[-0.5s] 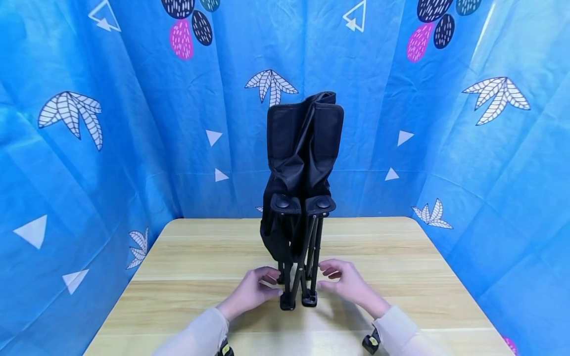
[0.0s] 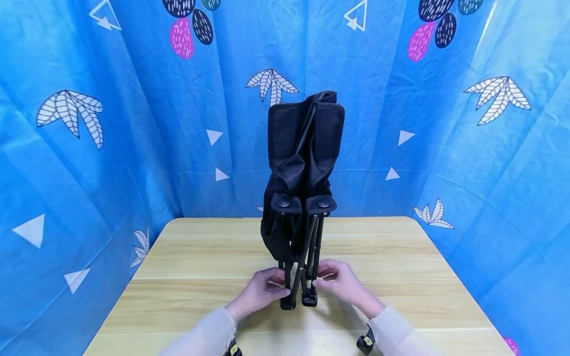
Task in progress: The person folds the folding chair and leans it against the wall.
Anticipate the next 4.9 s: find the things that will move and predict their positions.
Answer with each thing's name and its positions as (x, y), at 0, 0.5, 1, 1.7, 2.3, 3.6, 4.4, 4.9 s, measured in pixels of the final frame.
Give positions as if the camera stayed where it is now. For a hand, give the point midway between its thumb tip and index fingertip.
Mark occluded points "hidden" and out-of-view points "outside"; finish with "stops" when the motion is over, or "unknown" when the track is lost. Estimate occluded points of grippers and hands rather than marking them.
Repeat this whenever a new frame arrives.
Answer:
black folding chair: (300, 193) (300, 193) (301, 192) (300, 188) (301, 181) (300, 172) (299, 167) (299, 163)
left hand: (286, 287) (286, 285) (287, 283) (286, 274) (286, 265) (286, 249) (286, 243) (285, 238)
right hand: (310, 278) (309, 279) (309, 277) (307, 270) (307, 264) (306, 248) (305, 240) (305, 235)

